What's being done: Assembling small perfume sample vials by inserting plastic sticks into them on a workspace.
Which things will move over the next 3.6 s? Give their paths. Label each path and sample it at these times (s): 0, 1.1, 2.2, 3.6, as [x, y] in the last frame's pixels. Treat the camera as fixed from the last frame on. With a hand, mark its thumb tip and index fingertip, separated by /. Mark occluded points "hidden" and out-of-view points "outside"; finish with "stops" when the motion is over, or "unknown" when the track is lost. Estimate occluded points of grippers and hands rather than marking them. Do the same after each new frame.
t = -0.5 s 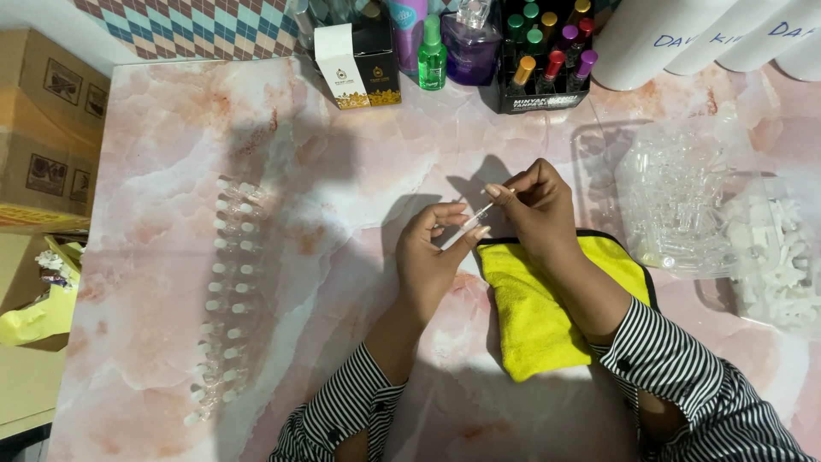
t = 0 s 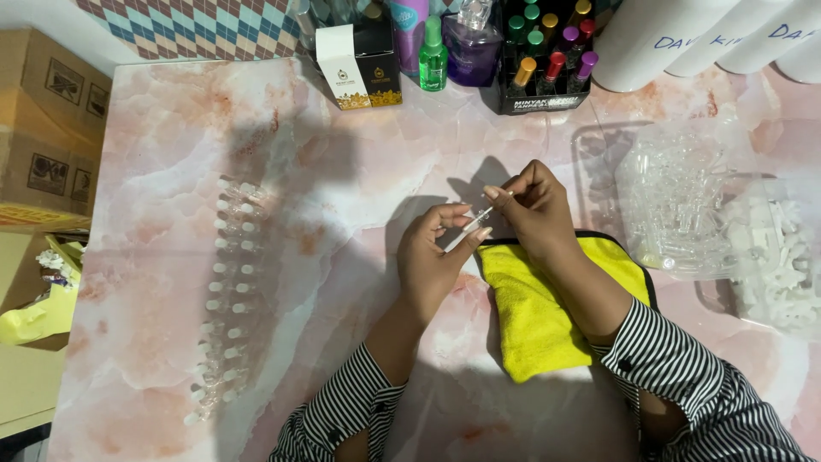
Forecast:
left hand: [490, 234]/[470, 212] [489, 235]/[471, 214] [477, 222]/[467, 212] [481, 231]/[472, 215]

